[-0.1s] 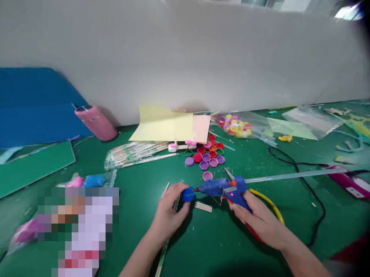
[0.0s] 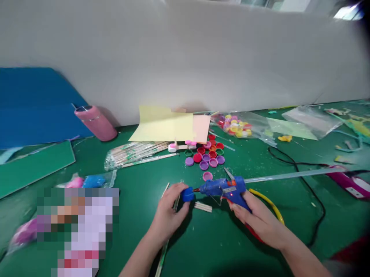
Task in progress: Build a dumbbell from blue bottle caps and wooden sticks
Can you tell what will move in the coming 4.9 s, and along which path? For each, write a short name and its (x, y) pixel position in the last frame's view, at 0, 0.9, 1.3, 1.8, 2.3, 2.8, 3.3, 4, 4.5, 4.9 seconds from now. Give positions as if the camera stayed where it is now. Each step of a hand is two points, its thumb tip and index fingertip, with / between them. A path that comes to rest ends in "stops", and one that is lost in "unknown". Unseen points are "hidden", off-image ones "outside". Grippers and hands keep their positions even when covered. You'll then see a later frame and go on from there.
blue hot glue gun: (230, 189) (230, 192) (230, 192) (230, 192) (240, 181) (247, 180) (258, 181) (249, 182) (231, 182) (223, 188)
bundle of short wooden sticks: (203, 207) (203, 207) (203, 207) (203, 207) (203, 207) (203, 207) (208, 206) (217, 205) (225, 214) (215, 215)
left hand: (186, 200)/(190, 189) (186, 199)/(189, 189) (186, 200)/(190, 189) (186, 200)/(190, 189) (185, 201)/(191, 190) (187, 201)/(191, 185) (211, 215)/(210, 214) (213, 206)/(217, 208) (219, 233)/(235, 221) (221, 213)/(226, 223)

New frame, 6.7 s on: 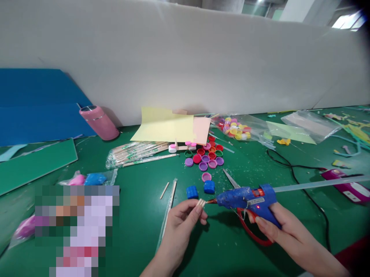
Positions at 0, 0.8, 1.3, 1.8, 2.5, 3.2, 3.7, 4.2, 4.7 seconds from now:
blue hot glue gun: (256, 199) (253, 197) (255, 200) (259, 182) (268, 175) stops
joined blue bottle caps: (193, 192) (193, 192) (193, 192) (193, 192) (193, 192) (193, 192) (191, 191) (189, 198) (189, 200)
bundle of short wooden sticks: (200, 206) (202, 208) (200, 206) (200, 207) (215, 206) (218, 188) (208, 183) (207, 194) (206, 195)
left hand: (202, 205)/(207, 207) (205, 207)/(209, 209) (202, 205)/(206, 208) (200, 204)/(204, 204) (216, 204)/(218, 214) (207, 211)/(206, 214) (192, 196)/(195, 187) (191, 205)/(193, 191) (191, 207)/(191, 195)
right hand: (256, 219)/(251, 219) (254, 215)/(249, 217) (256, 218)/(252, 221) (260, 194)/(257, 200) (264, 184)/(267, 177) (223, 192)/(219, 187) (212, 184)/(209, 180) (211, 192)/(207, 190) (210, 192)/(207, 191)

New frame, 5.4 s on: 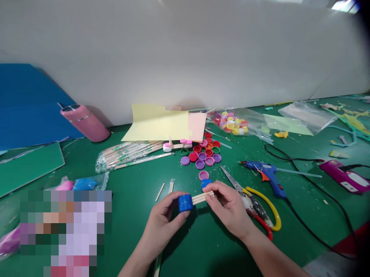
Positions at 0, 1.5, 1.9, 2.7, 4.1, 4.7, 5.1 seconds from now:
right hand: (208, 196)/(203, 194) (199, 205)/(196, 196) (198, 206)/(195, 199) stops

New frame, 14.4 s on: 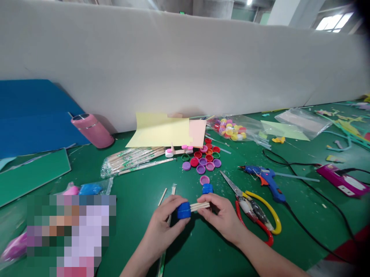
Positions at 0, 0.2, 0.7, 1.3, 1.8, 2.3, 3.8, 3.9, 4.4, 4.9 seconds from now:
right hand: (200, 210)/(197, 205) (200, 209)/(197, 205) (199, 210)/(197, 206) (199, 212)/(196, 200) (199, 209)/(200, 217) stops

